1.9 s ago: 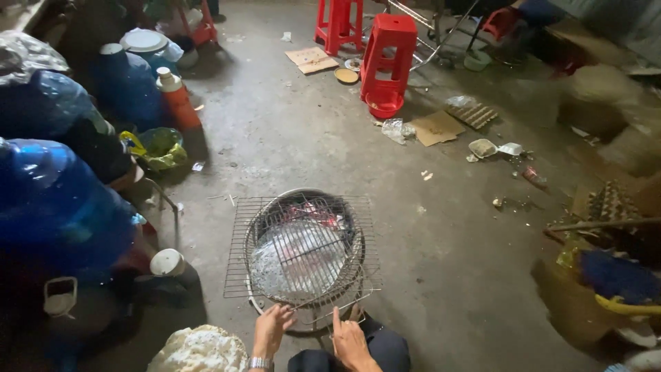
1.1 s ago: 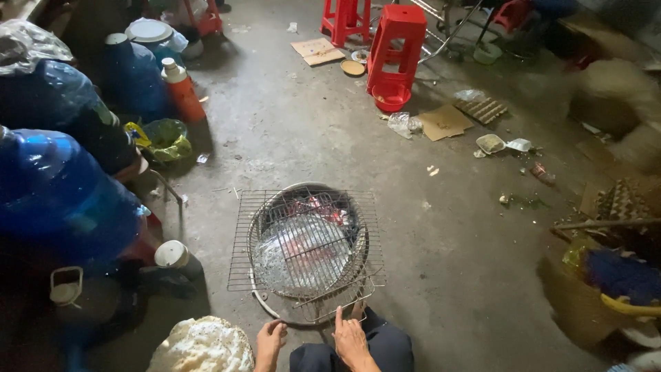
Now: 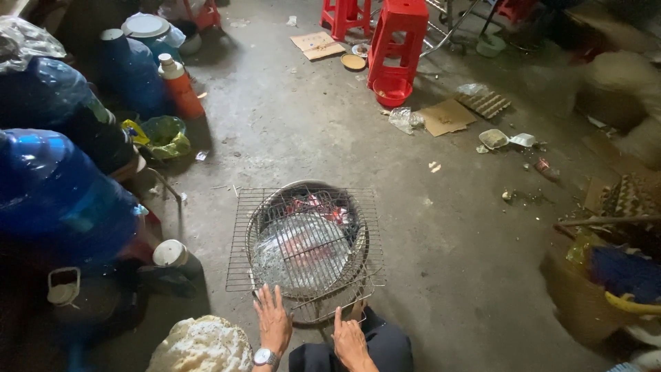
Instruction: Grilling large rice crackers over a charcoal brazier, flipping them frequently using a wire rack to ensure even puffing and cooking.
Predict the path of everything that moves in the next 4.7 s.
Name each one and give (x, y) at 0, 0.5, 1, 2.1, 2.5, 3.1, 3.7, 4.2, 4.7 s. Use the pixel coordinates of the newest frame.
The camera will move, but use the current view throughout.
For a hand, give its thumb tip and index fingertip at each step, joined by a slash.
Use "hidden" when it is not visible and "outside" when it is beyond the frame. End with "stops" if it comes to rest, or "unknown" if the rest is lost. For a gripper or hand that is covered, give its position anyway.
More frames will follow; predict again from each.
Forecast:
small wire rack: (314, 249) (316, 248) (316, 249) (317, 245) (329, 226) (314, 187) (320, 242) (320, 246) (318, 250)
left hand: (290, 313)/(276, 284) (286, 313)/(278, 281) (284, 313)/(279, 280) (284, 300)/(285, 274) (302, 264)/(307, 249) (285, 269)/(288, 268) (294, 301)/(311, 299) (287, 310)/(284, 295) (288, 299)/(287, 271)
right hand: (333, 333)/(339, 307) (334, 335)/(339, 308) (334, 334)/(340, 309) (337, 333)/(343, 305) (347, 273)/(351, 244) (351, 197)/(354, 170) (337, 327)/(340, 301) (344, 328)/(343, 304) (345, 332)/(343, 306)

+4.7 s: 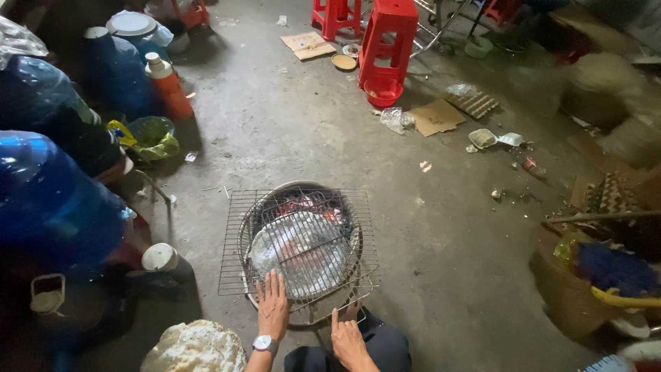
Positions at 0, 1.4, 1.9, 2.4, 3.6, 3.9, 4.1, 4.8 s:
large round rice cracker: (297, 254) (297, 254) (302, 236) (311, 245) (294, 247) stops
small wire rack: (310, 251) (311, 251) (316, 225) (306, 184) (312, 248) stops
left hand: (280, 302)/(279, 274) (277, 297)/(281, 271) (287, 265)/(291, 252) (274, 254)/(282, 253) (268, 314)/(260, 299) (278, 314)/(271, 291) (272, 308)/(274, 283) (278, 292)/(281, 273)
right hand: (338, 333)/(336, 308) (338, 337)/(335, 310) (348, 291)/(350, 264) (347, 188)/(346, 168) (340, 328)/(339, 304) stops

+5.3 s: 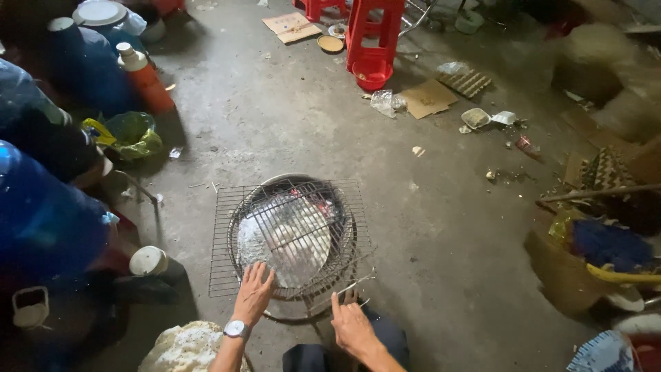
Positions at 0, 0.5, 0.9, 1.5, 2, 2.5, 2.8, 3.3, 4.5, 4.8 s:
large round rice cracker: (283, 243) (290, 243) (279, 255) (287, 257) (287, 260) (287, 260) (287, 260) (287, 260) (288, 248) (267, 259)
small wire rack: (306, 234) (295, 168) (308, 229) (304, 245) (304, 244) (303, 245) (304, 246) (305, 247) (294, 178) (309, 232)
left hand: (267, 287)/(271, 269) (244, 258)/(255, 256) (258, 293)/(265, 290) (268, 304)/(271, 307) (266, 318)/(266, 289) (273, 313)/(272, 285) (273, 312)/(273, 283) (275, 310)/(274, 282) (248, 259)/(251, 256) (225, 266)/(216, 268)
right hand: (336, 320)/(334, 294) (337, 154)/(339, 153) (331, 300)/(330, 271) (331, 329)/(329, 303) (333, 330)/(330, 304) (332, 331)/(329, 306) (332, 331)/(330, 306) (332, 332)/(329, 307) (335, 177)/(332, 155) (335, 310)/(336, 277)

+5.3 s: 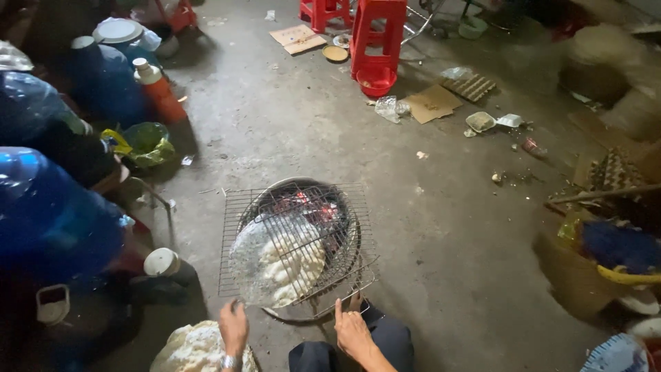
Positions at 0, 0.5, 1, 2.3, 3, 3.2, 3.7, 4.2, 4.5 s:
large round rice cracker: (277, 259) (277, 259) (277, 259) (281, 225) (281, 261) (280, 263) stops
small wire rack: (310, 243) (310, 239) (311, 243) (290, 185) (312, 242) (310, 242) stops
left hand: (242, 306)/(236, 301) outside (262, 334)/(243, 311) (243, 239)/(247, 244) (249, 288)/(267, 292) (246, 304)/(261, 307) (268, 331)/(274, 331) (271, 321)/(278, 323) (276, 341)/(272, 349)
right hand: (337, 324)/(339, 300) (341, 320)/(341, 295) (338, 324)/(341, 301) (338, 187)/(339, 159) (332, 326)/(333, 300) (330, 327)/(332, 303) stops

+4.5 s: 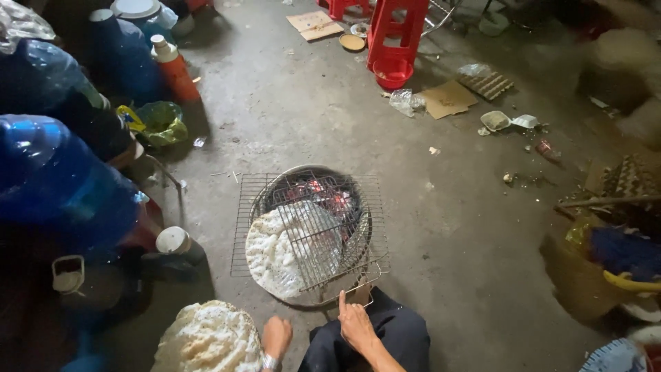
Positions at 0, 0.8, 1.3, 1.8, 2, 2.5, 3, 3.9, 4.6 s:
large round rice cracker: (293, 249) (293, 249) (293, 228) (297, 242) (293, 244) (296, 244) (296, 244) (296, 244) (292, 230)
small wire rack: (322, 230) (323, 233) (325, 208) (319, 187) (323, 222) (329, 231) (328, 233) (328, 233) (335, 210)
left hand: (285, 320)/(281, 328) (290, 300)/(288, 273) (295, 249)/(300, 238) (260, 246)/(260, 243) (249, 248)/(244, 247) (251, 318)/(249, 315) (284, 339)/(275, 330) (315, 298)/(292, 268) (301, 252)/(307, 239)
right hand: (341, 313)/(342, 291) (344, 317)/(342, 294) (364, 253)/(362, 223) (358, 218)/(356, 198) (351, 303)/(352, 273) (349, 312)/(350, 290) (352, 313)/(352, 290) (354, 315)/(352, 290) (365, 264)/(363, 236)

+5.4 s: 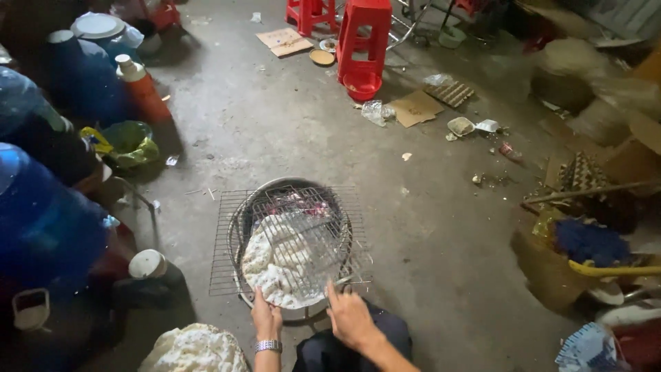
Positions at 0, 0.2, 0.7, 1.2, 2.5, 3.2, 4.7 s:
large round rice cracker: (290, 260) (296, 260) (297, 263) (297, 263) (297, 263) (296, 260) (270, 254)
small wire rack: (304, 234) (312, 242) stops
left hand: (257, 289)/(266, 286) (261, 304)/(271, 300) (276, 344)/(271, 344) (282, 331)/(266, 303) (281, 312)/(278, 280) (279, 301)/(282, 274) (245, 325)/(251, 325)
right hand: (330, 309)/(330, 280) (335, 324)/(336, 298) (341, 325)/(338, 300) (341, 326)/(338, 301) (340, 330)/(337, 305) (343, 324)/(341, 297) (334, 328)/(336, 305)

